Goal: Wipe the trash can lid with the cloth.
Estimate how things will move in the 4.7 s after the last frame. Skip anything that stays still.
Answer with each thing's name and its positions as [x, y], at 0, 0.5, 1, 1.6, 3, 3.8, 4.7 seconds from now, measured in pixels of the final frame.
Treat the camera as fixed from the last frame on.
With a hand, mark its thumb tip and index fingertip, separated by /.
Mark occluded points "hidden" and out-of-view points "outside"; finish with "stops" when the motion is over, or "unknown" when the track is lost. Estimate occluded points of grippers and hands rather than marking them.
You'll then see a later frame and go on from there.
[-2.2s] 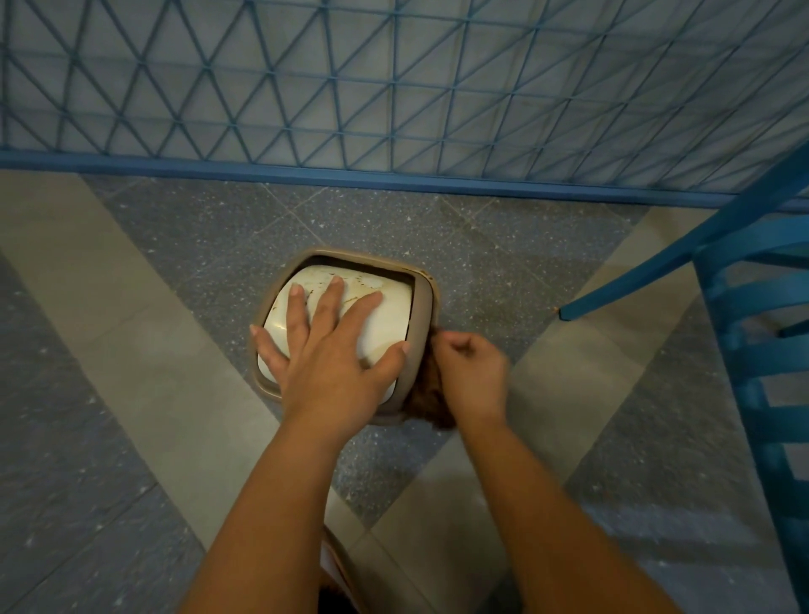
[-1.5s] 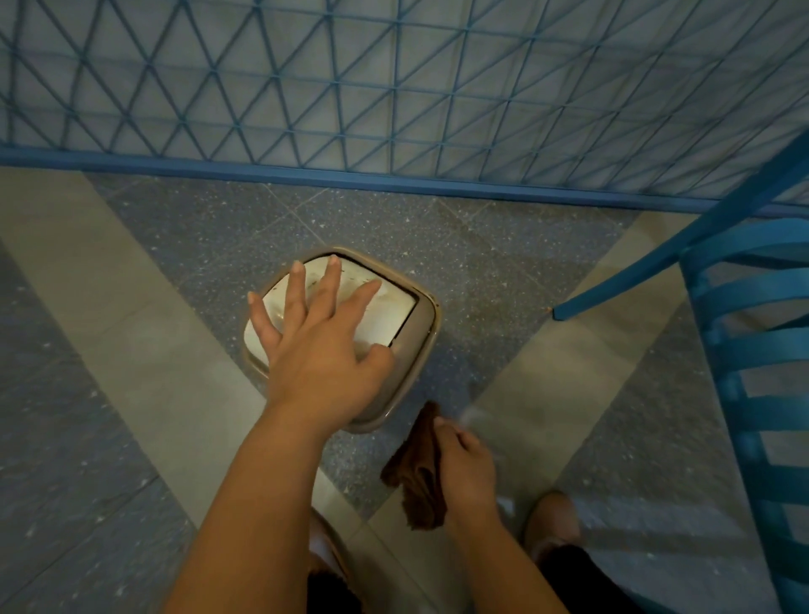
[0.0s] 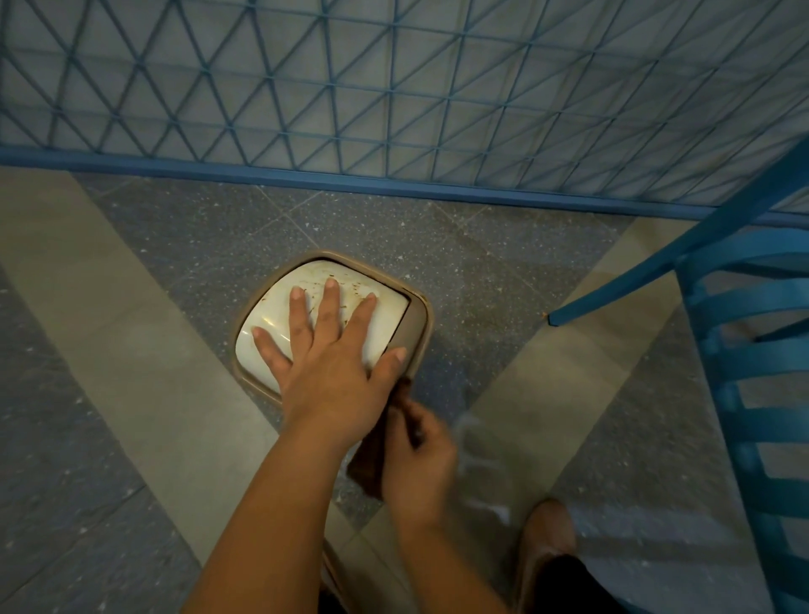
beige trash can with white swing lid: [334, 334] [335, 341] [338, 342] [333, 344] [326, 342] [328, 341] [338, 353]
brown cloth: [377, 448] [422, 422] [430, 388] [396, 443] [412, 354] [423, 367] [449, 383]
left hand: [400, 340]/[369, 284] [401, 348]/[377, 289] [402, 355]/[377, 284] [395, 374]/[348, 269] [400, 383]/[337, 282] [405, 374]/[336, 278] [409, 385]/[416, 359]
right hand: [391, 408]/[389, 398] [450, 390]/[449, 378] [437, 351]/[427, 354] [411, 386]/[404, 388] [417, 328]/[403, 308] [433, 357]/[426, 322] [456, 360]/[448, 333]

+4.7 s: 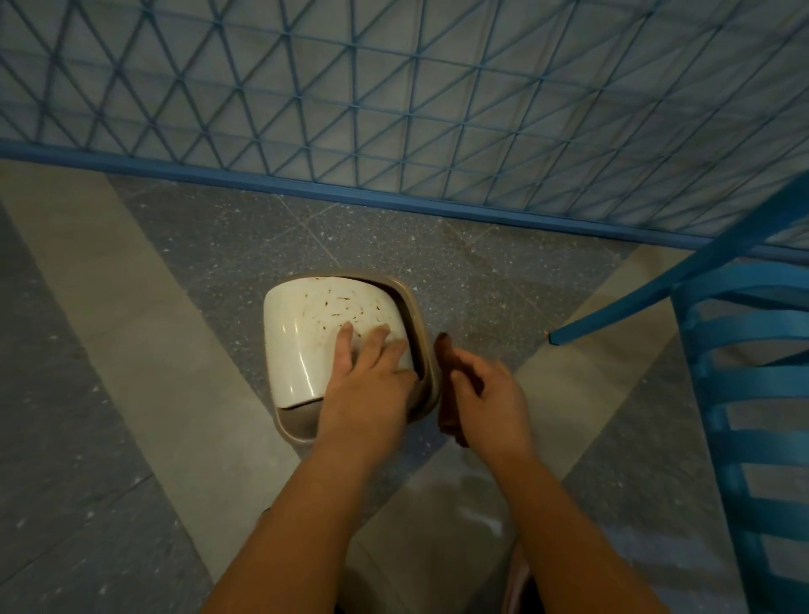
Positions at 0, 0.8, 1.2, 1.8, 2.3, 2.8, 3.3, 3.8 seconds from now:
beige trash can with white swing lid: [349, 354] [337, 343] [339, 341] [338, 341] [334, 341] [338, 336] [360, 345] [365, 348]
brown cloth: [450, 390] [410, 375] [417, 377] [411, 440] [413, 387] [420, 351] [443, 384] [447, 330]
left hand: [413, 388]/[421, 365] [380, 405]/[386, 404] [377, 408]/[382, 409] [386, 398]/[393, 390] [392, 387]/[345, 296] [383, 381]/[352, 294] [390, 405]/[356, 290] [356, 366]/[285, 288]
right hand: [458, 368]/[452, 343] [419, 362]/[415, 344] [427, 355]/[421, 340] [421, 404]/[416, 393] [422, 370]/[420, 349] [431, 326]/[431, 313] [460, 363]/[453, 346] [434, 328]/[444, 313]

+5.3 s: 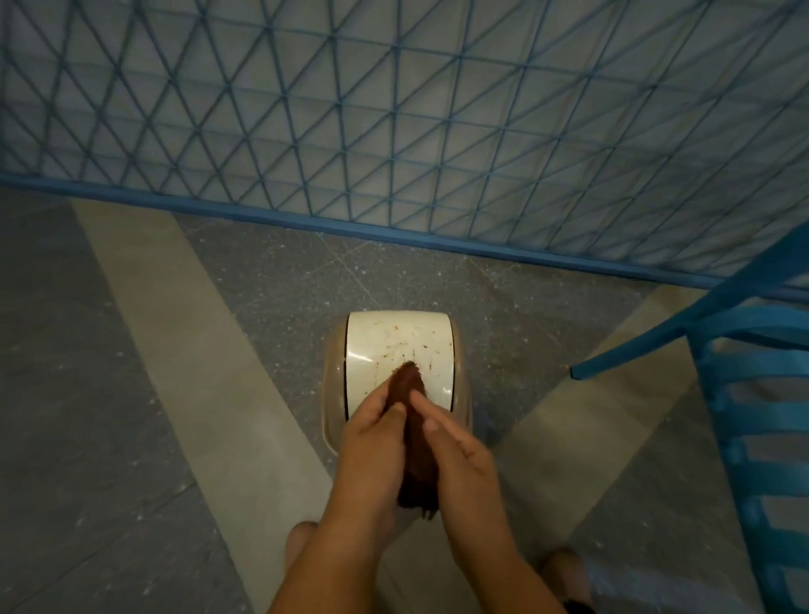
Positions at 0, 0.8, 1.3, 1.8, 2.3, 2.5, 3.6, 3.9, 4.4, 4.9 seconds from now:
beige trash can with white swing lid: [397, 377] [388, 381] [382, 381] [387, 379] [391, 380] [393, 377] [393, 380] [392, 387] [407, 384] [415, 388]
brown cloth: [415, 438] [390, 343] [374, 332] [408, 334] [343, 324] [416, 321] [398, 376] [377, 425] [453, 434] [449, 363]
left hand: [403, 398]/[412, 363] [349, 349]/[331, 312] [353, 367]/[335, 321] [388, 377]/[331, 317] [391, 375]/[329, 323] [392, 370]/[335, 322] [377, 318]/[391, 299] [382, 317]/[398, 305] [395, 325]/[401, 284] [406, 342]/[403, 306]
right hand: [421, 422]/[404, 394] [404, 297]/[398, 285] [368, 332]/[380, 298] [416, 336]/[404, 317] [348, 311]/[342, 307] [423, 308]/[415, 299] [390, 401]/[370, 386] [375, 467]/[351, 461] [443, 463]/[421, 442] [467, 354]/[459, 321]

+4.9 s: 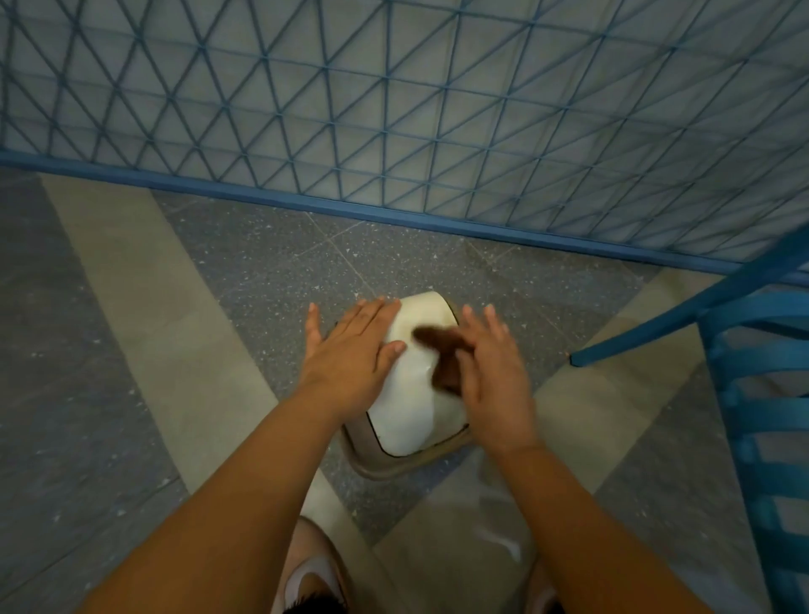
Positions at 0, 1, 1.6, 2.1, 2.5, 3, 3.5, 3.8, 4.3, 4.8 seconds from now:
brown cloth: [445, 356] [427, 458] [453, 446] [441, 389] [469, 338] [400, 319] [421, 316] [349, 335] [391, 358] [352, 450]
left hand: [398, 333]/[395, 293] [389, 328]/[402, 296] [388, 329]/[401, 297] [392, 332]/[400, 297] [342, 318]/[322, 278] [346, 369]/[320, 335] [345, 372]/[318, 340] [334, 372]/[328, 360] [340, 364]/[337, 330] [330, 337]/[339, 301]
right hand: [465, 346]/[456, 310] [416, 492]/[399, 471] [444, 471]/[439, 441] [454, 388]/[453, 352] [483, 337]/[487, 304] [393, 316]/[391, 292] [427, 318]/[424, 292] [336, 355]/[326, 332] [379, 385]/[363, 349] [371, 460]/[353, 428]

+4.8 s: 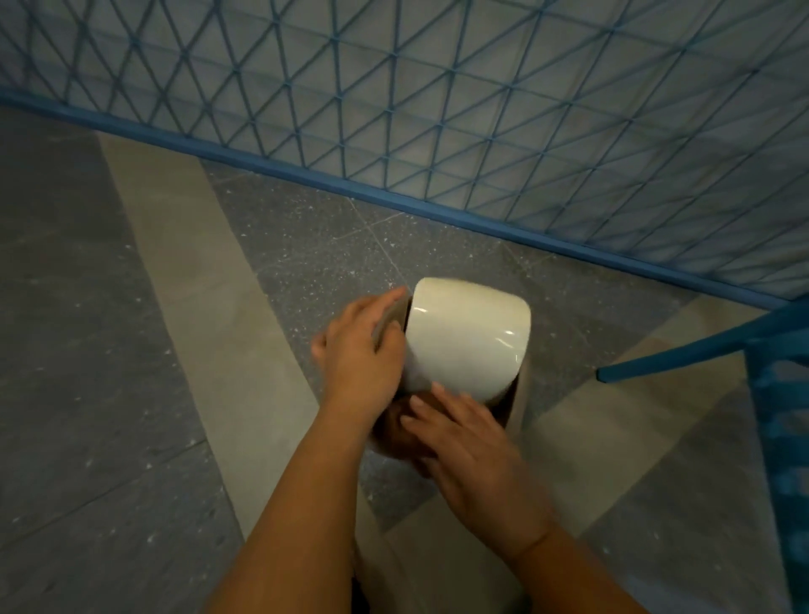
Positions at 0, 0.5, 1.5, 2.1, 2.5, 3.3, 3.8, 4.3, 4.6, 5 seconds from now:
beige trash can with white swing lid: [455, 358] [452, 378] [452, 380] [467, 390] [457, 388] [472, 391] [443, 376] [424, 372] [433, 375] [436, 374]
brown cloth: [407, 429] [543, 334] [423, 410] [482, 469] [448, 477] [533, 407] [514, 341] [507, 411] [495, 359] [502, 334]
left hand: [390, 318]/[402, 284] [431, 341]/[405, 283] [434, 332]/[425, 296] [464, 375]/[461, 302] [451, 369]/[464, 299] [488, 392]/[480, 300] [430, 366]/[463, 266] [487, 384]/[422, 311] [484, 392]/[440, 309] [489, 392]/[439, 308]
right hand: [427, 441]/[408, 409] [550, 345]/[555, 298] [410, 450]/[384, 428] [488, 487]/[483, 449] [449, 506]/[429, 475] [533, 407]/[549, 376] [522, 341]/[515, 334] [513, 412]/[508, 389] [495, 375]/[499, 344] [504, 336]/[496, 324]

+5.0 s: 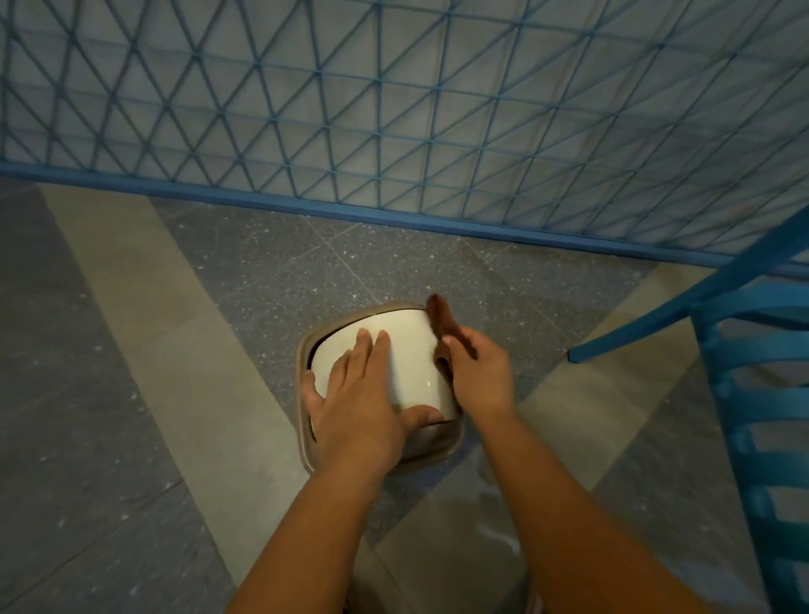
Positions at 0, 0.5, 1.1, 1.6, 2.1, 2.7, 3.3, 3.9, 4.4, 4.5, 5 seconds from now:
beige trash can with white swing lid: [380, 386] [388, 386] [394, 378] [390, 380] [388, 380] [393, 373] [398, 371] [397, 368] [397, 368] [397, 367] [415, 374]
brown cloth: [446, 335] [496, 469] [441, 438] [416, 487] [445, 450] [381, 536] [452, 493] [462, 466] [473, 493] [476, 480] [467, 481]
left hand: [435, 396]/[376, 320] [426, 396]/[395, 310] [417, 409]/[407, 323] [416, 410]/[406, 324] [417, 408]/[405, 326] [427, 369]/[404, 312] [325, 382]/[318, 374] [396, 445]/[397, 455] [405, 447]/[408, 456] [373, 435]/[369, 434] [349, 436]/[348, 414]
right hand: [448, 337]/[440, 326] [500, 446]/[503, 425] [452, 404]/[460, 383] [428, 442]/[430, 425] [458, 408]/[448, 395] [405, 485]/[393, 466] [478, 448]/[473, 431] [466, 422]/[464, 408] [477, 445]/[472, 430] [492, 435]/[491, 418] [481, 442]/[491, 426]

